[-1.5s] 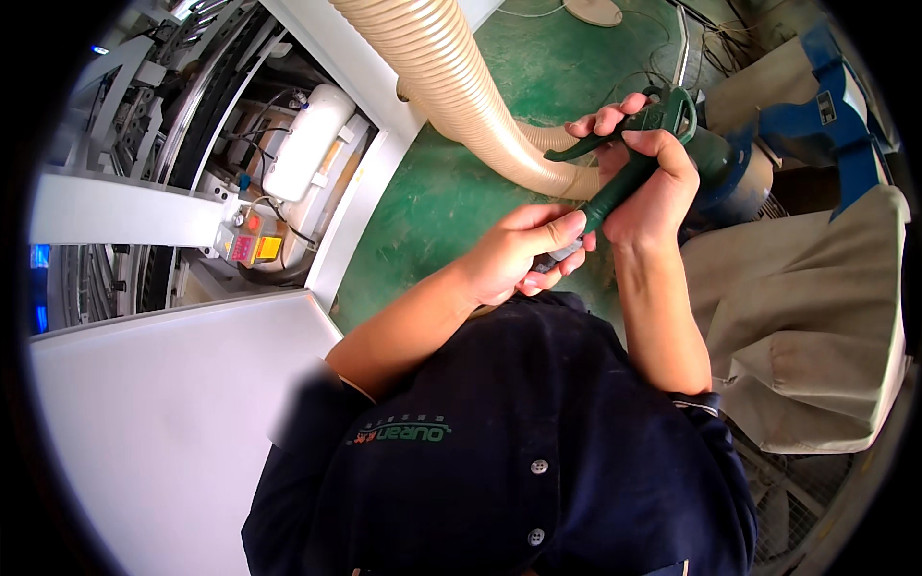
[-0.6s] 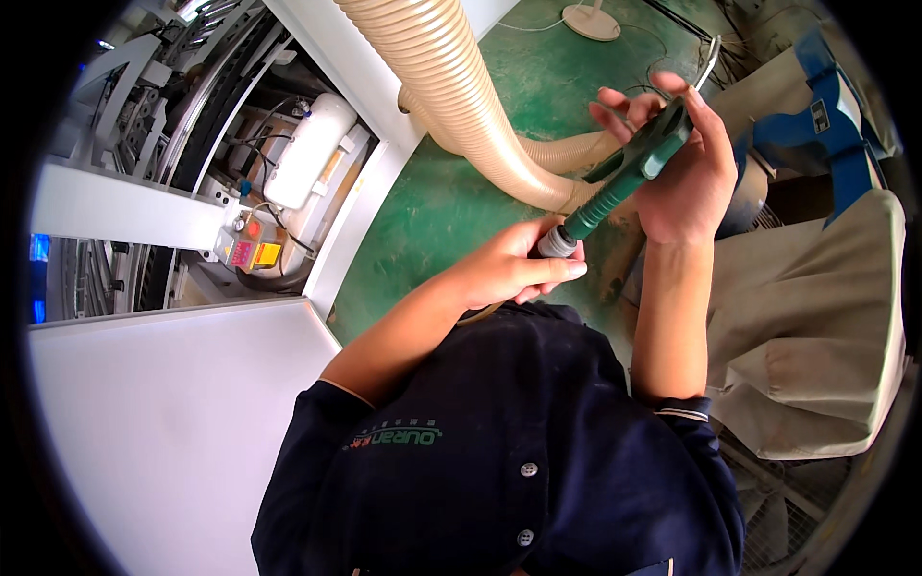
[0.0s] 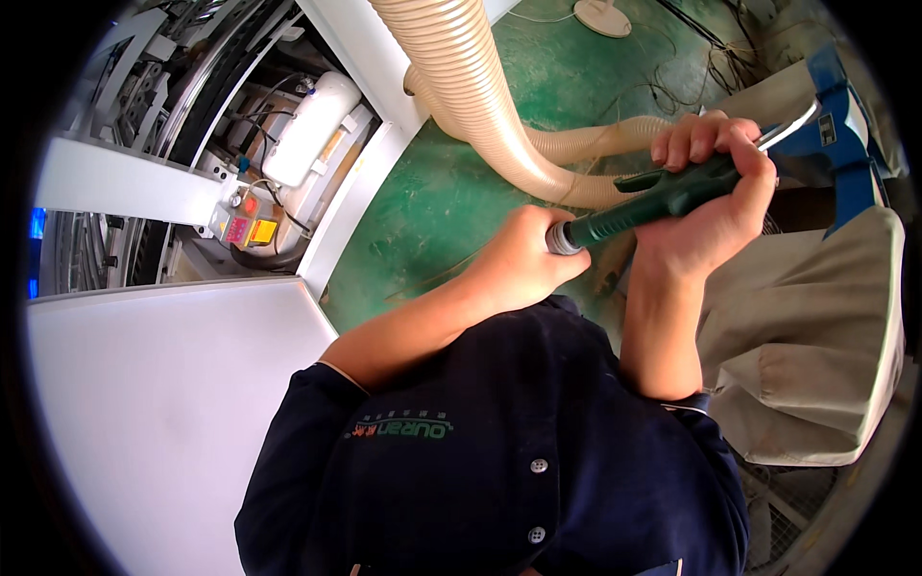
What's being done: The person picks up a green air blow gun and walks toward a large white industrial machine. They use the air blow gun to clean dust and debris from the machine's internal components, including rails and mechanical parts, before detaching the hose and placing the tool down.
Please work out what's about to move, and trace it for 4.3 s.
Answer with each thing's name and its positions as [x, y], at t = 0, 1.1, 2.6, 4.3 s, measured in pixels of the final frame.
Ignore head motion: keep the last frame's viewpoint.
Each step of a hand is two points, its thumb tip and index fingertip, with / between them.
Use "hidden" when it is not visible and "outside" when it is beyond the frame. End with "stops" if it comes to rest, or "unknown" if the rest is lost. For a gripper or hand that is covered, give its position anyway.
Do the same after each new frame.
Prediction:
green air blow gun: [674, 196] [712, 227] [755, 177] hidden
thin yellow air hose: [425, 282] [405, 276] [540, 228] [594, 142]
left hand: [585, 257]/[563, 260] [594, 243]/[579, 228] [465, 264]/[446, 274] unknown
right hand: [744, 140]/[723, 146] [812, 213]/[785, 212] [823, 141]/[809, 153] [654, 275]/[640, 294]

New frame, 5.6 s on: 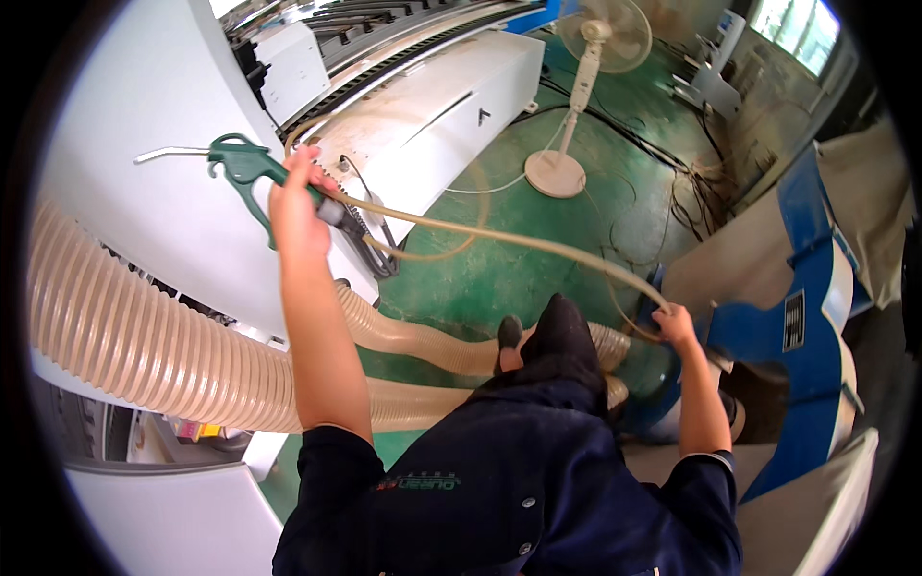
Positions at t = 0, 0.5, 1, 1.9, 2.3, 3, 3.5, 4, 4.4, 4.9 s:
green air blow gun: [259, 167] [480, 158] [458, 126] [396, 61] [476, 50] [486, 45] [503, 40] [496, 53] [503, 66] [557, 110]
thin yellow air hose: [519, 240] [515, 178] [548, 246] [499, 178] [544, 188] [565, 139] [583, 138] [601, 120] [569, 104] [596, 187]
left hand: [306, 148]/[317, 152] [497, 160]/[493, 174] [475, 126]/[481, 133] [403, 65]/[410, 65] [479, 59]/[482, 65] [499, 48]/[500, 50] [516, 45]/[517, 48] [510, 57]/[508, 60] [518, 67]/[519, 83] [442, 213]/[437, 221]
right hand: [654, 317]/[656, 320] [506, 142]/[501, 136] [489, 147]/[487, 148] [613, 191]/[614, 190] [550, 92]/[552, 91] [536, 25]/[520, 43] [526, 24]/[515, 41] [517, 68]/[524, 61] [520, 86]/[525, 83] [564, 125]/[571, 126]

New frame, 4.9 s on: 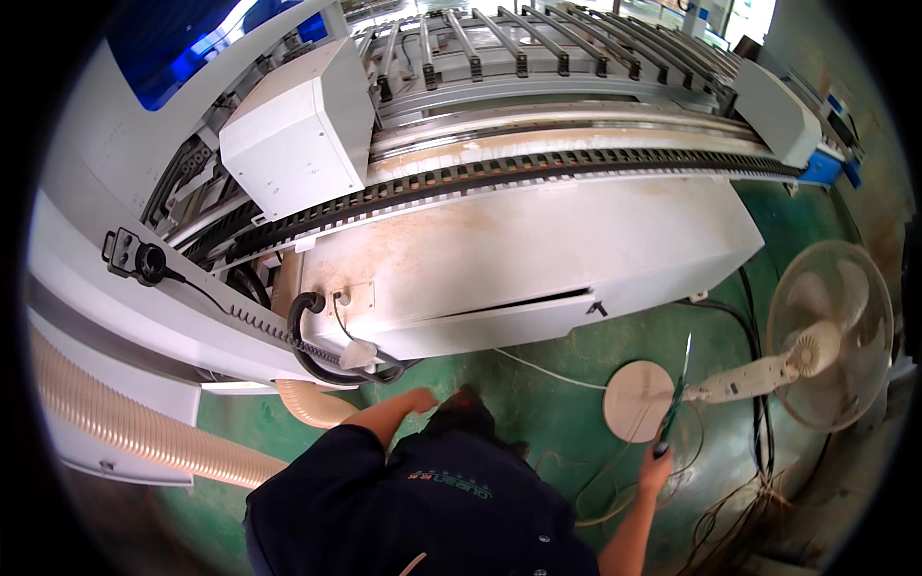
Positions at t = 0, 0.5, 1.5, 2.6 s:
green air blow gun: [671, 412] [698, 325] hidden hidden
thin yellow air hose: [612, 511] [646, 460] [668, 205] [668, 205]
right hand: [650, 445]/[660, 449] [674, 353]/[676, 355] [617, 437]/[618, 438] [566, 535]/[567, 535]

